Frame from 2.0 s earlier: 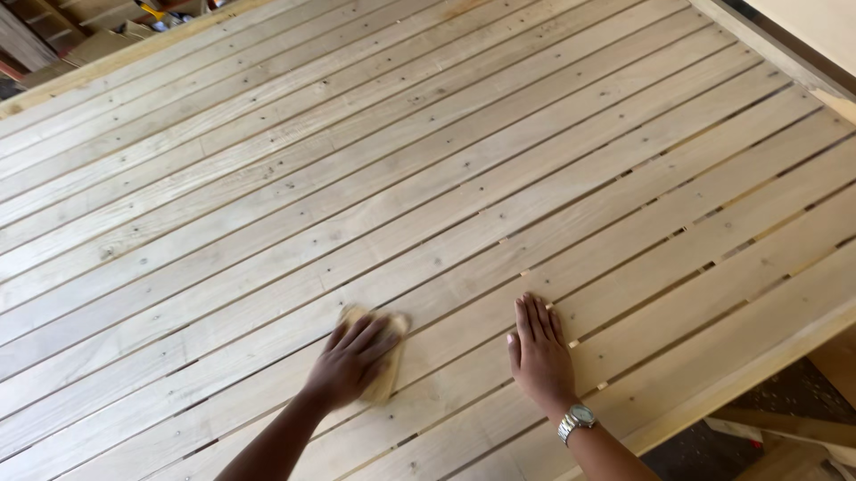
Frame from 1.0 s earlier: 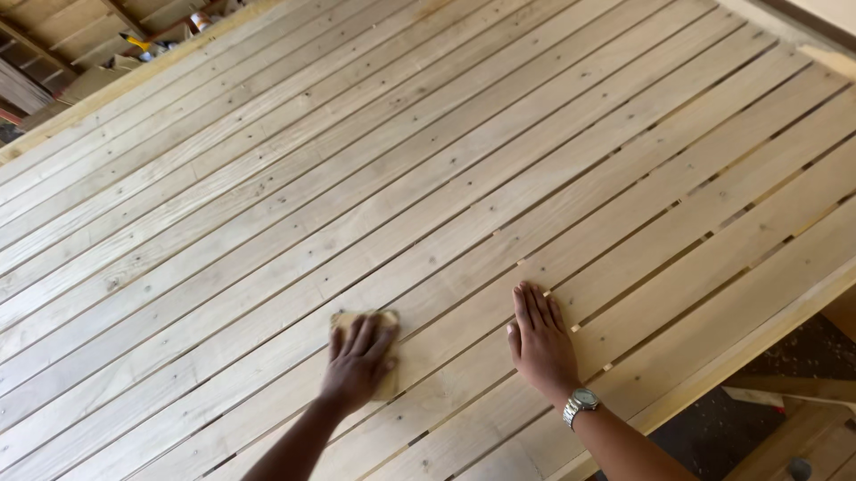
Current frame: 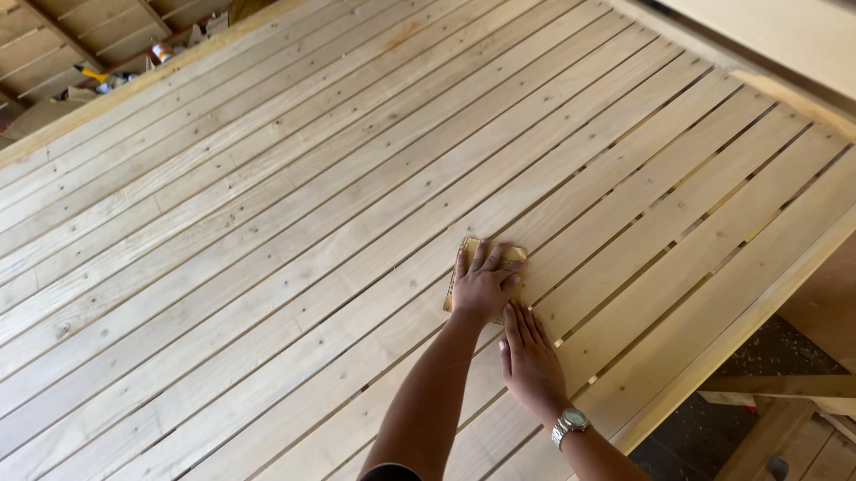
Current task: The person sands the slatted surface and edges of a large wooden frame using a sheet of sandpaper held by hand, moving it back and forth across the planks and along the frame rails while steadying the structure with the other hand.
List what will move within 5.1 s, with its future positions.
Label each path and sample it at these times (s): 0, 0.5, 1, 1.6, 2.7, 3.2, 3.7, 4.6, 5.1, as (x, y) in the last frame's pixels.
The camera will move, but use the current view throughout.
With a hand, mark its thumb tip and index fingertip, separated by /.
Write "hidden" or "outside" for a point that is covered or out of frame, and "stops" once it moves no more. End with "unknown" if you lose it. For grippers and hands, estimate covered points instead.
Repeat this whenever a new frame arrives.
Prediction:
tan sandpaper sheet: (484, 278) outside (391, 378) (419, 346) (480, 304) outside outside outside outside
left hand: (526, 273)/(532, 255) outside/(290, 474) (434, 372)/(432, 331) (456, 343)/(445, 302) (519, 301)/(506, 261) outside outside/(251, 453) outside/(258, 449) outside
right hand: (503, 338)/(508, 304) (485, 354)/(477, 321) (468, 353)/(466, 320) (522, 349)/(526, 308) (529, 352)/(536, 313) (367, 479)/(362, 437) outside/(335, 447) outside/(341, 442) (346, 478)/(342, 437)

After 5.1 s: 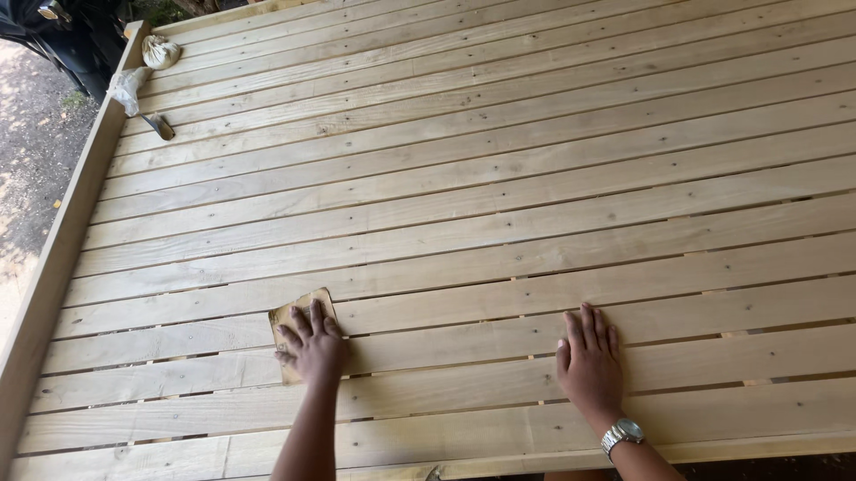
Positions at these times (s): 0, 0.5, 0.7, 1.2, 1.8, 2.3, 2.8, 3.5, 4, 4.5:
tan sandpaper sheet: (305, 333) (389, 356) (316, 371) (426, 402) (577, 344) (430, 399) (638, 325) (501, 423) (777, 404) (803, 395)
left hand: (333, 305)/(314, 286) (414, 372)/(422, 341) (346, 369)/(346, 335) (446, 435)/(465, 407) (615, 380)/(641, 352) (460, 446)/(488, 426) (690, 361)/(716, 332) (525, 475)/(556, 469) (806, 467)/(855, 454) (824, 438)/(852, 420)
right hand: (560, 336)/(568, 305) (559, 340)/(563, 307) (556, 336)/(563, 305) (570, 369)/(575, 327) (656, 405)/(683, 363) (663, 406)/(690, 369) (681, 406)/(689, 371) (694, 411)/(712, 377) (795, 439)/(834, 407) (804, 436)/outside

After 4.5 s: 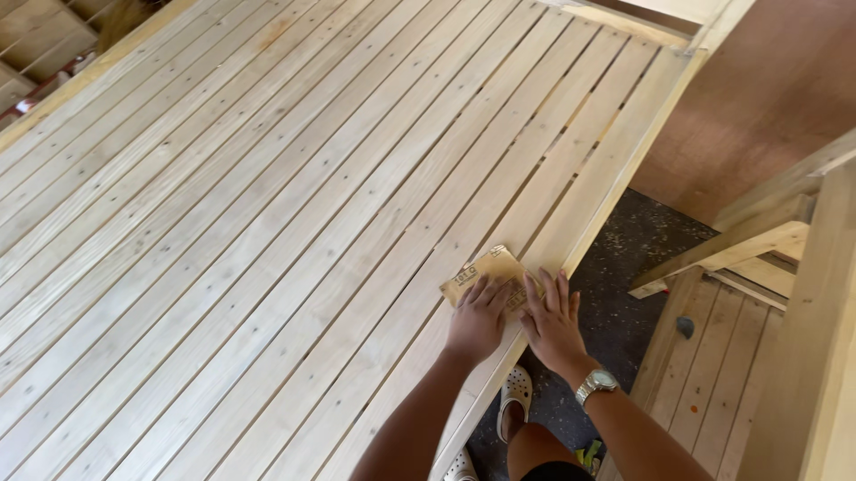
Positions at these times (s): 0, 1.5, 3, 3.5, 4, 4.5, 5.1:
tan sandpaper sheet: (487, 283) (460, 287) (379, 389) (421, 360) outside outside outside
left hand: (512, 301)/(517, 276) (501, 282)/(494, 246) (421, 391)/(416, 352) (465, 366)/(457, 328) outside outside outside
right hand: (513, 305)/(521, 262) (520, 308)/(525, 268) (447, 349)/(440, 314) (438, 344)/(437, 317) (350, 470)/(358, 413) outside outside

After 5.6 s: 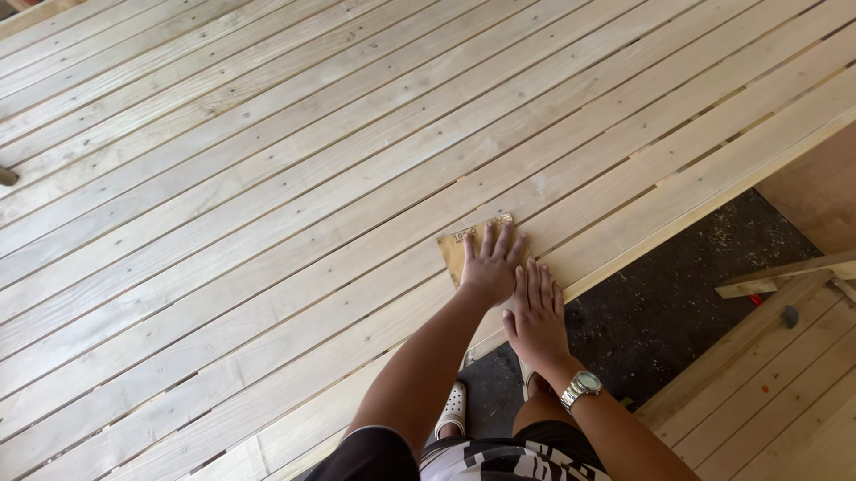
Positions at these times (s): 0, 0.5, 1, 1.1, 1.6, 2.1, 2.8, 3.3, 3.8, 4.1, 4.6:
tan sandpaper sheet: (481, 250) (243, 402) (428, 278) (437, 277) (235, 401) outside outside (209, 448) outside (196, 457) outside
left hand: (525, 262)/(530, 222) (281, 412)/(284, 367) (454, 312)/(460, 264) (470, 300)/(474, 254) (263, 417)/(272, 379) outside outside outside/(251, 457) outside outside/(240, 457) outside
right hand: (499, 300)/(517, 249) (419, 331)/(431, 277) (418, 319)/(427, 270) (424, 311)/(437, 265) (288, 385)/(305, 333) (188, 453)/(204, 398) (187, 453)/(203, 401) (185, 452)/(197, 403) (185, 448)/(197, 404) (184, 453)/(197, 408) (180, 454)/(194, 407)

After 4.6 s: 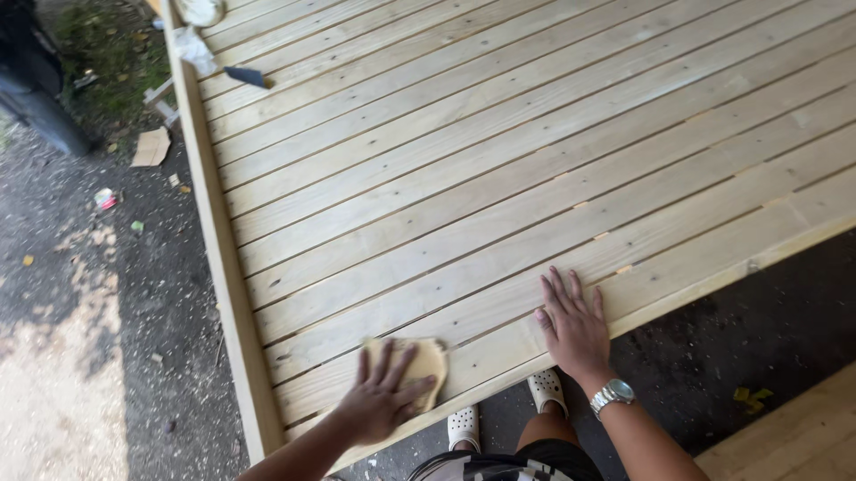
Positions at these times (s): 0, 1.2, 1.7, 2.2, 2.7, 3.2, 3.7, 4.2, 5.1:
tan sandpaper sheet: (404, 374) (665, 220) (685, 219) (513, 331) (670, 215) (481, 262) (631, 182) (661, 172) (323, 334)
left hand: (427, 400)/(444, 367) (698, 251)/(718, 223) (715, 244)/(737, 219) (526, 372)/(550, 346) (720, 228)/(731, 195) (511, 266)/(514, 232) (666, 193)/(674, 157) (699, 183)/(705, 143) (352, 334)/(350, 296)
right hand: (532, 301)/(539, 262) (671, 271)/(703, 230) (677, 266)/(706, 225) (679, 265)/(705, 226) (675, 261)/(706, 222) (669, 233)/(680, 182) (683, 230)/(692, 179) (688, 218)/(702, 170) (510, 295)/(519, 246)

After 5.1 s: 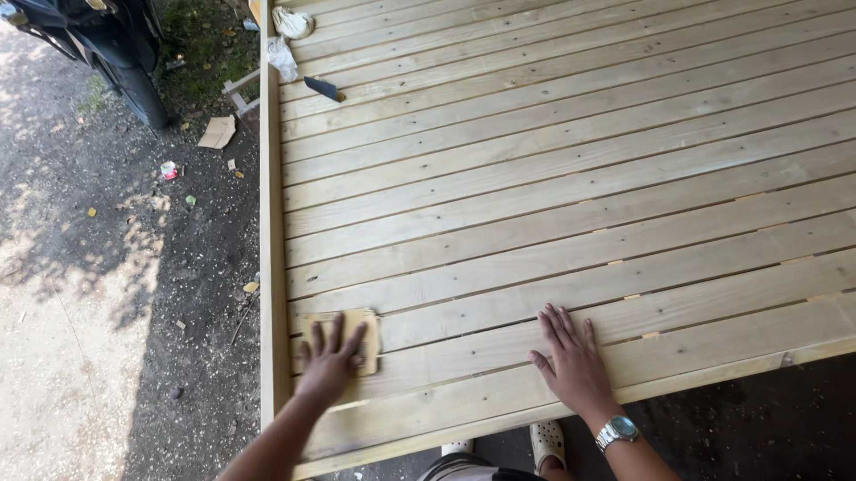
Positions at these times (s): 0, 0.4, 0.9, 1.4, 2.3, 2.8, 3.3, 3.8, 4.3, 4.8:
tan sandpaper sheet: (341, 343) (401, 332) (422, 322) (407, 305) (313, 297) (363, 287) (393, 262) (654, 219) (588, 251) (450, 311)
left hand: (367, 349)/(372, 313) (421, 342)/(428, 309) (442, 327)/(442, 296) (419, 303)/(419, 275) (319, 270)/(320, 258) (375, 271)/(368, 244) (416, 227)/(379, 213) (696, 203)/(691, 182) (608, 230)/(588, 213) (466, 276)/(441, 260)
right hand: (524, 344)/(542, 299) (503, 336)/(519, 291) (469, 295)/(486, 254) (452, 266)/(466, 220) (455, 266)/(469, 221) unknown

